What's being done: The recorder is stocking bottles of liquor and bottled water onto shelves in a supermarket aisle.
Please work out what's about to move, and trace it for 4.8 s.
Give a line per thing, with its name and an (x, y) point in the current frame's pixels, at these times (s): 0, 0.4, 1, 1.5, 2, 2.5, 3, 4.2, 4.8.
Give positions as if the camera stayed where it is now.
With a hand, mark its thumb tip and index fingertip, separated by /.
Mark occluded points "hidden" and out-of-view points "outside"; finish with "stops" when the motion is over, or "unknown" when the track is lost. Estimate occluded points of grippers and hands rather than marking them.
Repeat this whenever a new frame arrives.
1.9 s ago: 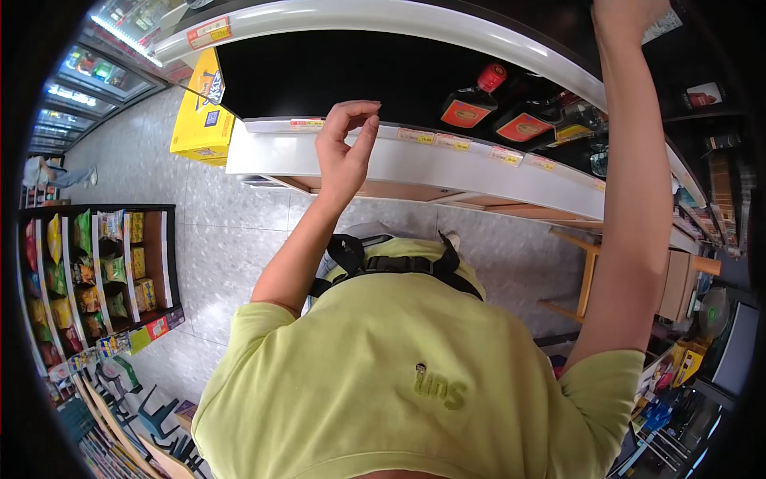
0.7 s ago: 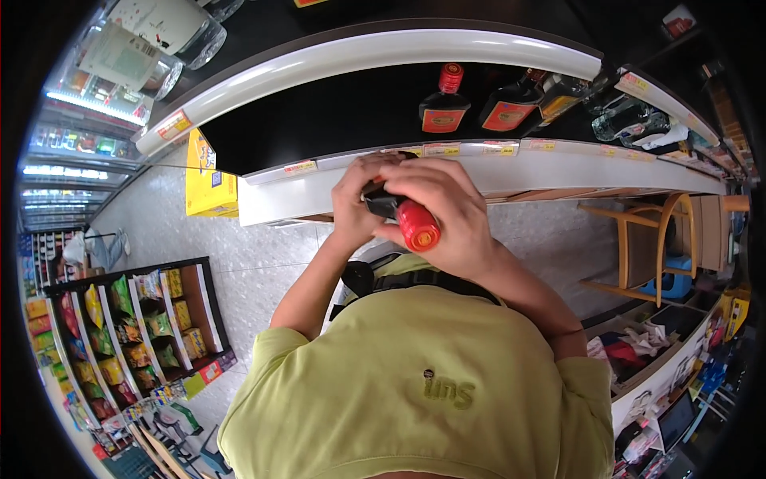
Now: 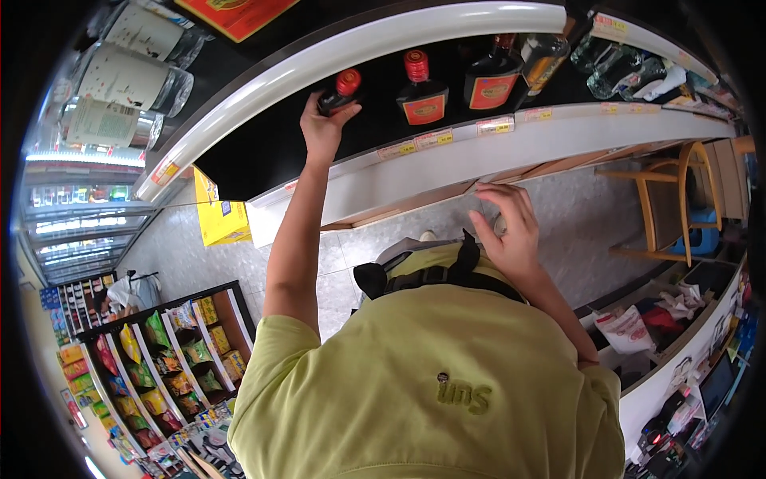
dark liquor bottle with red cap and orange label: (336, 96) (353, 67) hidden hidden hidden hidden hidden hidden hidden
dark liquor bottle with red cap and orange label: (236, 14) (236, 14) (236, 14) (236, 14) (236, 14) (236, 14) (236, 14) outside (479, 177)
left hand: (359, 104)/(337, 91) (373, 71)/(357, 54) (385, 33)/(372, 20) (371, 25)/(362, 13) (364, 27)/(356, 15) (363, 37)/(354, 25) (373, 114)/(370, 106) (290, 35)/(211, 21) (405, 182)/(384, 153)
right hand: (474, 213)/(482, 195) (478, 220)/(488, 206) (489, 228)/(500, 213) (482, 230)/(492, 215) (477, 228)/(486, 213) (473, 230)/(480, 214) (515, 162)/(523, 139) unknown

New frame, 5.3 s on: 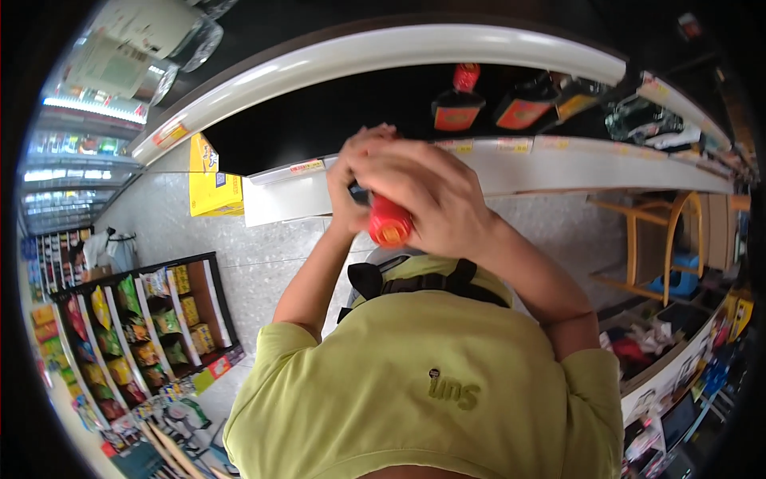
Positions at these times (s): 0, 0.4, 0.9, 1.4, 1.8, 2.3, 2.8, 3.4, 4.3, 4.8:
dark liquor bottle with red cap and orange label: (378, 201) (354, 130) (362, 71) (386, 44) (407, 41) (420, 40) (418, 40) hidden hidden hidden
left hand: (399, 181)/(384, 138) (367, 127)/(358, 103) (383, 87)/(373, 72) (403, 51)/(395, 31) (421, 53)/(414, 33) (432, 47)/(427, 28) (428, 52)/(419, 32) (421, 60)/(416, 43) (386, 130)/(378, 116) (406, 153)/(399, 138)
right hand: (365, 220)/(362, 174) (434, 207)/(450, 175) (460, 219)/(475, 199) (474, 227)/(487, 210) (475, 232)/(489, 214) (473, 233)/(487, 215) (471, 234)/(485, 217) (468, 238)/(481, 222) (488, 37)/outside unknown

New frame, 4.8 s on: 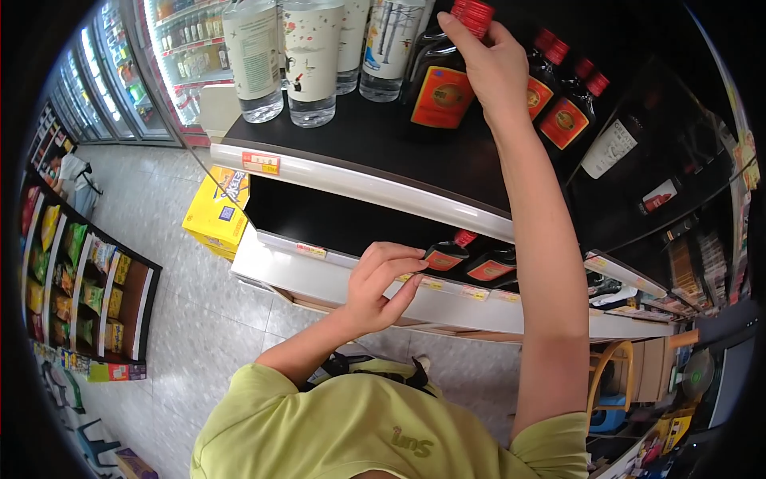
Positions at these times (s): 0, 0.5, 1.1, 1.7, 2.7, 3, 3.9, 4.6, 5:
dark liquor bottle with red cap and orange label: (444, 89) (526, 128) (421, 319) (369, 261) (392, 188) (405, 189) (426, 194) (424, 203) hidden
left hand: (417, 276)/(420, 266) (410, 287)/(416, 279) (422, 318)/(420, 284) (383, 264)/(382, 236) (410, 204)/(409, 187) (428, 204)/(428, 187) (435, 211)/(440, 192) (435, 212)/(434, 191) (413, 206)/(414, 194)
right hand: (444, 23)/(461, 27) (591, 111)/(569, 106) (404, 339)/(435, 320) (380, 307)/(402, 270) (427, 350)/(439, 338) (431, 351)/(442, 341) (431, 351)/(444, 341) (427, 354)/(440, 345) (428, 355)/(439, 347)

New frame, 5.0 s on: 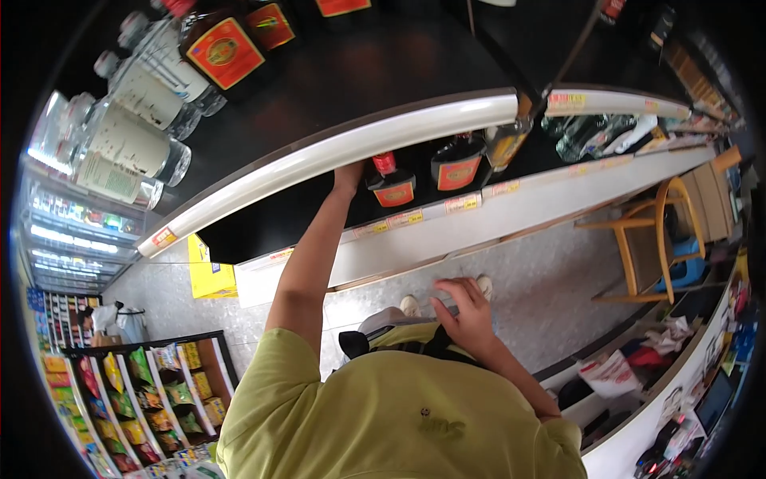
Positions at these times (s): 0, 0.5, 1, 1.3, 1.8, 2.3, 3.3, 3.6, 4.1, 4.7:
dark liquor bottle with red cap and orange label: (223, 49) (223, 49) (231, 46) (210, 66) (378, 242) (342, 259) (351, 155) (355, 150) (385, 150) (390, 145)
left hand: (367, 149)/(361, 139) (371, 197)/(370, 189) (365, 236)/(366, 230) (361, 239)/(361, 235) (343, 302)/(301, 260) (350, 252)/(332, 222) (365, 167)/(358, 157) (369, 160)/(367, 149) (368, 155)/(375, 149) (366, 141)/(378, 142)
right hand: (435, 301)/(440, 287) (397, 201)/(393, 158) (194, 10)/outside (189, 26)/(212, 14) (513, 362)/(481, 238) (312, 296)/(306, 272) (431, 285)/(439, 264) (439, 285)/(448, 265) (448, 282)/(457, 264) (445, 287)/(452, 270)

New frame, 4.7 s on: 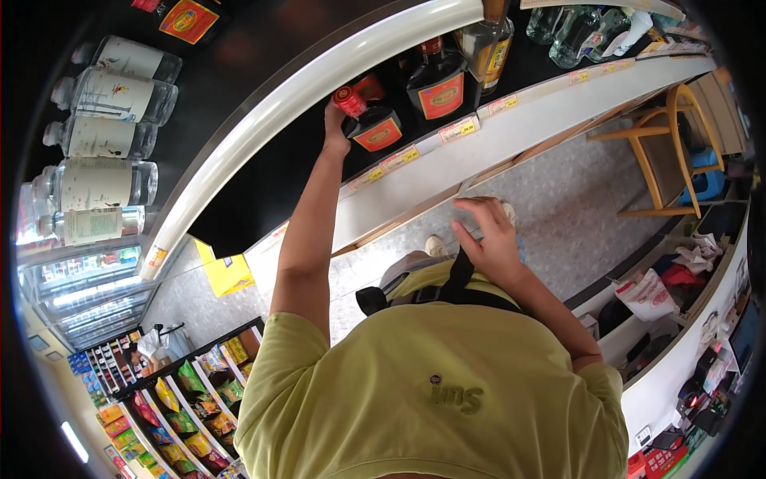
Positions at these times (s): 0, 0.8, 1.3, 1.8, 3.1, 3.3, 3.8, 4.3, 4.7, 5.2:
dark liquor bottle with red cap and orange label: (373, 128) (373, 128) (376, 116) (378, 110) (317, 139) stops
dark liquor bottle with red cap and orange label: outside outside outside outside outside outside (391, 134) (384, 135) (387, 129) (386, 127)
left hand: (340, 91)/(353, 89) (371, 149)/(354, 126) (394, 132)/(376, 120) (395, 123)/(374, 110) (361, 179)/(358, 169) (368, 184)/(365, 174) (370, 169)/(359, 149) (393, 149)/(379, 129) (400, 148)/(385, 130) (405, 143)/(385, 128)
right hand: (457, 225)/(460, 205) (443, 227)/(444, 207) (449, 230)/(450, 211) (439, 214)/(435, 189) unknown

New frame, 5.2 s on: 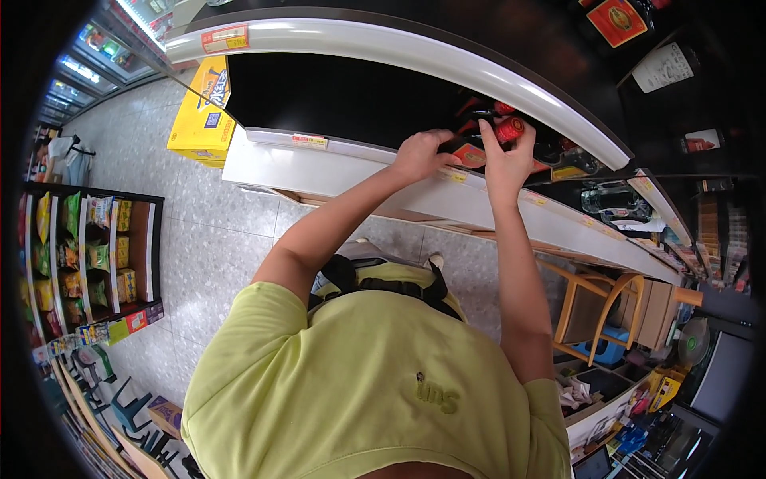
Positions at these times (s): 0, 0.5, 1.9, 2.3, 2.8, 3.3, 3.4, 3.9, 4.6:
dark liquor bottle with red cap and orange label: (619, 19) (619, 19) (619, 19) (617, 18) (611, 23) (702, 149) (658, 220) (418, 211) (383, 62)
left hand: (457, 164)/(451, 140) (454, 163)/(449, 140) (438, 164)/(436, 138) (425, 173)/(428, 156) (413, 178)/(418, 168) (434, 198)/(437, 180) (435, 217)/(427, 179) (432, 206)/(433, 172) (407, 84)/(399, 63)
right hand: (483, 124)/(506, 117) (511, 184)/(521, 176) (536, 223)/(550, 213) (639, 7)/(669, 24) outside/(645, 7) unknown

